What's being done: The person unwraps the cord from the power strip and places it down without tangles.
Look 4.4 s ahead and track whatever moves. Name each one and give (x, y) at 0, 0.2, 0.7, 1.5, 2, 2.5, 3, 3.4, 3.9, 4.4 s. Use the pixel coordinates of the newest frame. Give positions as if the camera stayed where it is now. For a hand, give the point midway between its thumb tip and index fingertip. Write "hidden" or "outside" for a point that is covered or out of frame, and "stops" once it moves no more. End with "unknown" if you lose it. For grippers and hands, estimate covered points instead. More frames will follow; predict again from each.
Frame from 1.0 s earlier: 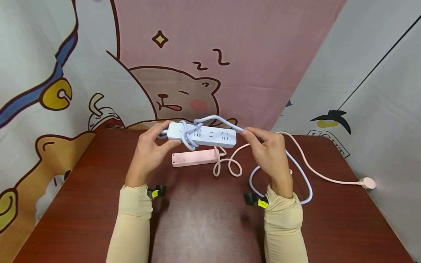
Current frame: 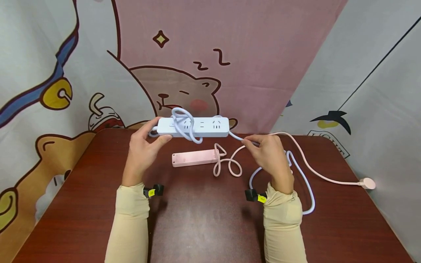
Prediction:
pale blue-white power strip with cord: (193, 127) (192, 124) (186, 118) (189, 125) (195, 131) (188, 125) (178, 117) (173, 116) (188, 121) (196, 124)
left hand: (171, 127) (169, 124) (165, 122) (170, 126) (175, 129) (166, 125) (157, 121) (153, 120) (167, 123) (176, 125)
right hand: (248, 140) (245, 143) (236, 156) (249, 143) (255, 131) (264, 135) (274, 155) (276, 171) (260, 147) (215, 138)

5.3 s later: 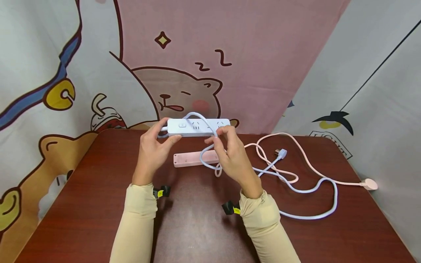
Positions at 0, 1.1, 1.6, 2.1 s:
pale blue-white power strip with cord: (199, 127) (201, 134) (192, 123) (181, 122)
left hand: (178, 127) (180, 131) (171, 125) (165, 126)
right hand: (220, 136) (243, 129) (235, 140) (225, 159)

